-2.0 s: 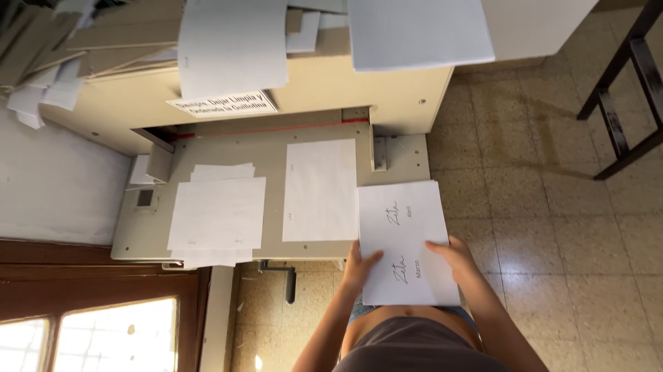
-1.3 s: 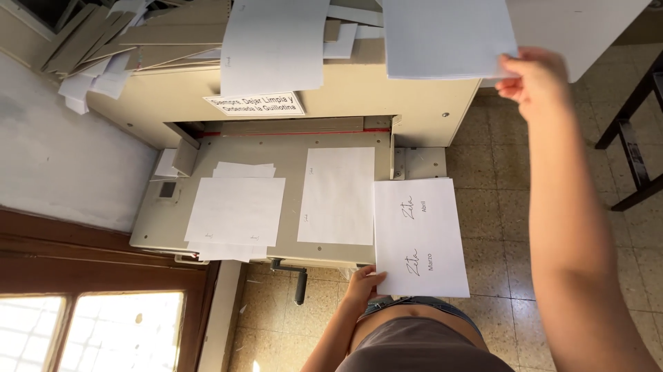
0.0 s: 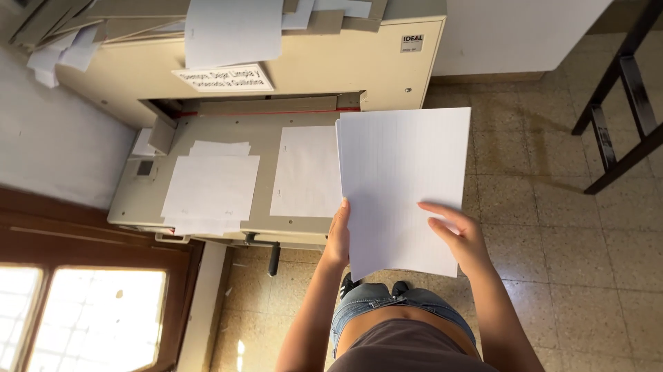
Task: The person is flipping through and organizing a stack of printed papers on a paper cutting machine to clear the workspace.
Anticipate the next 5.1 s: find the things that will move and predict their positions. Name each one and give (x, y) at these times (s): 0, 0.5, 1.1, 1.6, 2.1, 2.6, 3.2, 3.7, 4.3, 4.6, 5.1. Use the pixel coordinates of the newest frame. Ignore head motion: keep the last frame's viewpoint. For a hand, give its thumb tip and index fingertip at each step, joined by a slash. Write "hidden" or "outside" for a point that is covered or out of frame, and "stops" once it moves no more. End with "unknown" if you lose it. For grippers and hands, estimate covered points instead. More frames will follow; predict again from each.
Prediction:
paper stack with pink Zeta cover sheet: (403, 191) (416, 202) (425, 221) (426, 213) (419, 226) (439, 218) (442, 212) (442, 216) (448, 220) (443, 218) (430, 220)
left hand: (347, 190)/(353, 189) (361, 222)/(380, 217) (361, 227)/(367, 192) (387, 232)/(384, 188) (392, 236)/(380, 214) (444, 248)/(426, 206) (455, 255)/(422, 203) (417, 217)/(410, 216) (430, 241)/(394, 191) (474, 255)/(411, 194) (421, 235)/(412, 207)
right hand: (426, 221)/(420, 205) (454, 228)/(475, 188) (477, 226)/(472, 220) (481, 207)/(482, 187) (464, 234)/(465, 221) (439, 232)/(438, 214) (436, 224)/(436, 213) (466, 211)/(457, 227) (488, 203)/(480, 221) (468, 213)/(457, 231) (452, 214)/(457, 193)

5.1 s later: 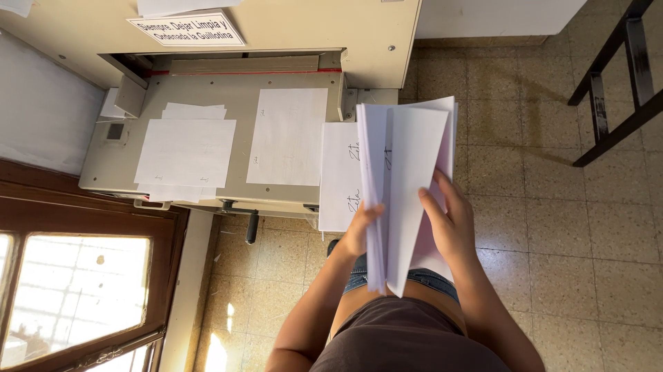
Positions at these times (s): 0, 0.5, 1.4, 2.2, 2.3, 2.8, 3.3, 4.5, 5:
paper stack with pink Zeta cover sheet: (406, 191) (374, 178) (342, 173) (342, 179) (346, 178) (335, 171) (337, 171) (349, 170) (339, 169)
left hand: (392, 206)/(388, 178) (315, 155)/(353, 162) (312, 172)/(318, 146) (299, 174)/(306, 141) (313, 177)/(321, 146) (315, 169)/(309, 142) (336, 199)/(309, 141) (311, 155)/(316, 163) (322, 176)/(321, 154)
right hand: (417, 185)/(427, 163) (381, 186)/(397, 154) (359, 181)/(370, 160) (357, 179)/(356, 165) (354, 168)/(351, 161) (341, 174)/(351, 151) (324, 163)/(350, 147) (345, 182)/(364, 181) (326, 181)/(352, 172)

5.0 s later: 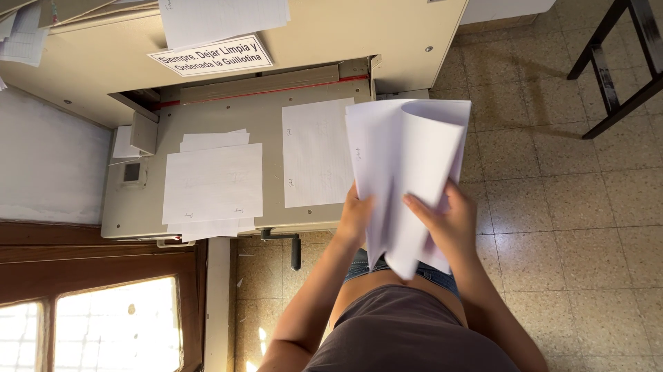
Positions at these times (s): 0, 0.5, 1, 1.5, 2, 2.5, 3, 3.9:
paper stack with pink Zeta cover sheet: (406, 184) (413, 183) (410, 189) (406, 212) (409, 210) (405, 211) (400, 214) (401, 222)
left hand: (387, 193)/(375, 169) (351, 177)/(363, 180) (349, 175)/(360, 183) (356, 153)/(353, 126) (355, 148)/(353, 127) (348, 203)/(337, 174) (343, 203)/(359, 185) (341, 209)/(369, 208)
right hand: (403, 200)/(423, 186) (431, 182)/(435, 167) (437, 189)/(443, 171) (448, 204)/(449, 193) (450, 203)/(449, 192) (443, 195)/(443, 180) (449, 205)/(441, 190) (443, 215)/(439, 192)

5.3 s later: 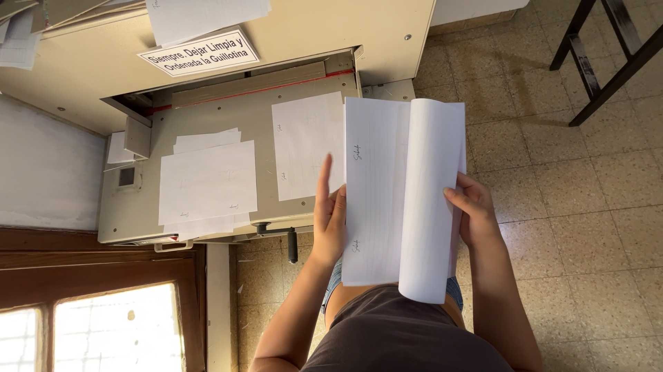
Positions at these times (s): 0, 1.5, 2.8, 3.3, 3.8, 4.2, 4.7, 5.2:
paper stack with pink Zeta cover sheet: (403, 194) (411, 168) (423, 153) (453, 139) (508, 135) (542, 119) (589, 107) (575, 99)
left hand: (335, 191)/(321, 160) (376, 203)/(375, 190) (418, 198)/(395, 160) (448, 185)/(424, 144) (496, 180)/(480, 135) (526, 154)/(507, 122) (585, 146)/(563, 113) (532, 115)/(516, 74)
right hand: (444, 188)/(439, 167) (432, 179)/(439, 150) (413, 167)/(437, 133) (442, 154)/(466, 123) (506, 144)/(531, 122) (553, 122)/(568, 106) (573, 114)/(589, 85) (596, 96)/(595, 74)

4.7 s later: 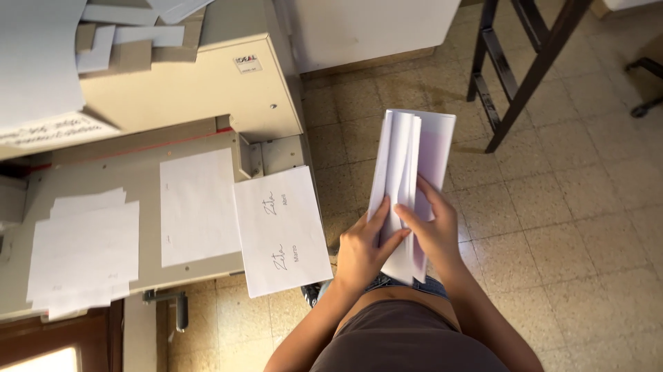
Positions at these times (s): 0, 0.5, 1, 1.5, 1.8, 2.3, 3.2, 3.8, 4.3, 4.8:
paper stack with pink Zeta cover sheet: (409, 194) (394, 189) (397, 189) (393, 187) (399, 184) (402, 183) (402, 185) (397, 179) (400, 189) (399, 198)
left hand: (408, 232)/(390, 199) (357, 204)/(336, 168) (392, 196)/(358, 152) (410, 209)/(372, 168) (391, 199)/(379, 160) (387, 205)/(385, 179) (374, 211)/(380, 180) (404, 200)/(387, 160) (377, 189)/(347, 147) (343, 142)/(337, 116)
right hand: (393, 203)/(412, 171) (412, 186)/(415, 162) (411, 190)/(410, 184) (407, 190)/(404, 185) (407, 187)/(412, 174) (406, 197)/(422, 169) (404, 206)/(419, 173) (396, 202)/(409, 176) (423, 188)/(427, 201) (419, 184)/(427, 199)

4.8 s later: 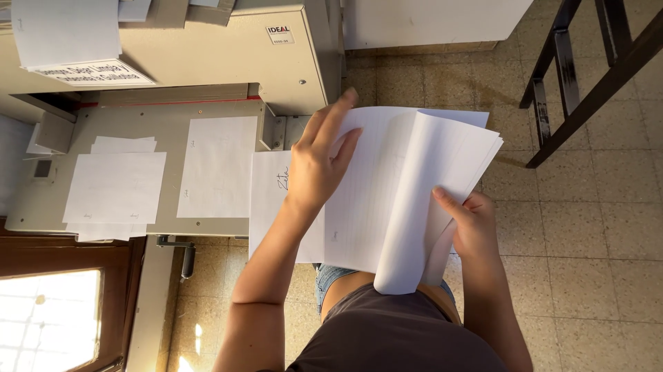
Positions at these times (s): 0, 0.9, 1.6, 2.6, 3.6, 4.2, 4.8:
paper stack with pink Zeta cover sheet: (404, 194) (409, 191) (400, 179) (392, 175) (385, 172) (385, 172) (384, 188)
left hand: (356, 126)/(354, 98) (348, 166)/(351, 156) (378, 204)/(372, 168) (383, 210)/(365, 170) (364, 200)/(367, 178) (380, 203)/(379, 174) (323, 157)/(297, 119)
right hand: (431, 185)/(436, 201) (436, 178)/(436, 191) (414, 182)/(417, 192) (388, 189)/(400, 195) (383, 188)/(410, 198) (386, 187)/(398, 190) (421, 175)/(422, 200)

